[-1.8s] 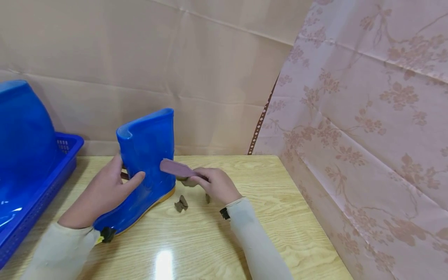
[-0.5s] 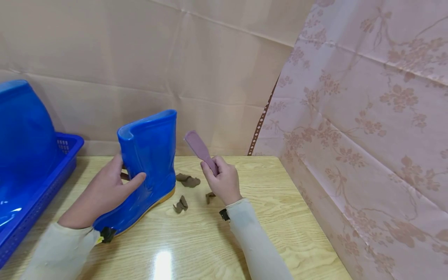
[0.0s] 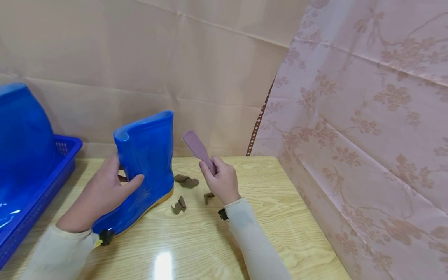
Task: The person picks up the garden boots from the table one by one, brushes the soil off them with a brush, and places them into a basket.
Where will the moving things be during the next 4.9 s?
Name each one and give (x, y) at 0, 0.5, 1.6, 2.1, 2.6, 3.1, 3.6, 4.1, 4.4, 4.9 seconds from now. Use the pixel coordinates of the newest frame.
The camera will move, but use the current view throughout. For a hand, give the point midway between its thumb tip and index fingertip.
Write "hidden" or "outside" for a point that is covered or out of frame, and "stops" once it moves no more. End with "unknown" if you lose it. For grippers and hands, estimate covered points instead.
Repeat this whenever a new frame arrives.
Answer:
blue rubber boot with yellow sole: (145, 177) (144, 175) (138, 163) (143, 161) (139, 171) (140, 170) (141, 169) (144, 157) (134, 164) (134, 164)
mauve hand brush: (201, 153) (202, 152) (202, 153) (202, 153) (203, 152) (201, 153) (198, 155) (200, 155) (198, 156) (188, 163)
brown patch of mud: hidden hidden hidden hidden hidden hidden hidden (160, 150) (142, 164) (140, 164)
left hand: (140, 159) (136, 172) (120, 156) stops
right hand: (204, 166) (205, 166) (203, 165) (205, 165) (205, 164) (204, 165) (201, 166) (203, 166) (200, 167) (193, 173)

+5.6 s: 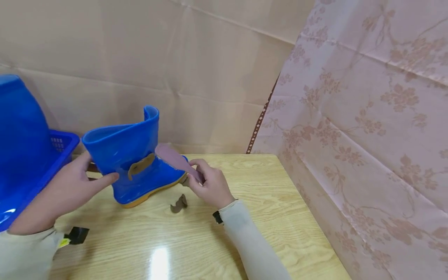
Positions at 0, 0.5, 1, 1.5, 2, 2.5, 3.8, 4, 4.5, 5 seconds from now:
mauve hand brush: (181, 163) (171, 165) (160, 171) (164, 170) (165, 170) (165, 170) (164, 171) (162, 173) (167, 171) (166, 171)
brown patch of mud: (141, 166) (138, 169) (139, 175) (135, 170) (132, 168) (132, 169) (136, 175) (136, 177) (138, 170) (140, 173)
left hand: (116, 158) (110, 151) (111, 149) (106, 146) (104, 146) (110, 146) (123, 158) (124, 158) (114, 152) (120, 156)
right hand: (188, 172) (180, 172) (171, 177) (173, 175) (173, 174) (173, 175) (173, 175) (172, 176) (177, 174) (176, 174)

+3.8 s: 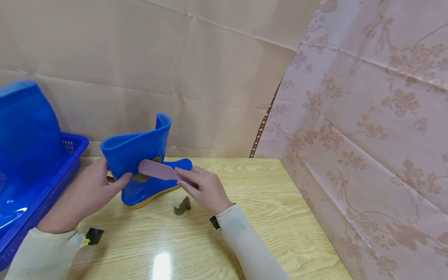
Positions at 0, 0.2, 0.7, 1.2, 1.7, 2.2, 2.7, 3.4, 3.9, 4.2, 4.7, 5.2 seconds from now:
mauve hand brush: (169, 173) (166, 174) (172, 173) (171, 173) (173, 171) (176, 171) (170, 175) (175, 173) (171, 176) (187, 174) (194, 162) (199, 152)
brown patch of mud: (142, 177) (142, 178) (144, 172) (146, 174) (145, 172) (147, 171) (150, 179) (153, 162) (158, 164) (190, 184) hidden hidden
left hand: (130, 160) (131, 160) (121, 155) (127, 158) (127, 157) (121, 154) (132, 159) (121, 155) (129, 159) (124, 157) (126, 158) (128, 160)
right hand: (177, 177) (176, 178) (181, 176) (180, 176) (181, 175) (184, 175) (179, 179) (183, 177) (180, 179) (191, 177) (204, 172) (204, 167)

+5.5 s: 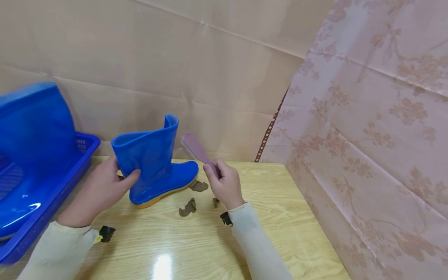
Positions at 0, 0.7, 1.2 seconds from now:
left hand: (138, 159) (147, 170) (144, 167)

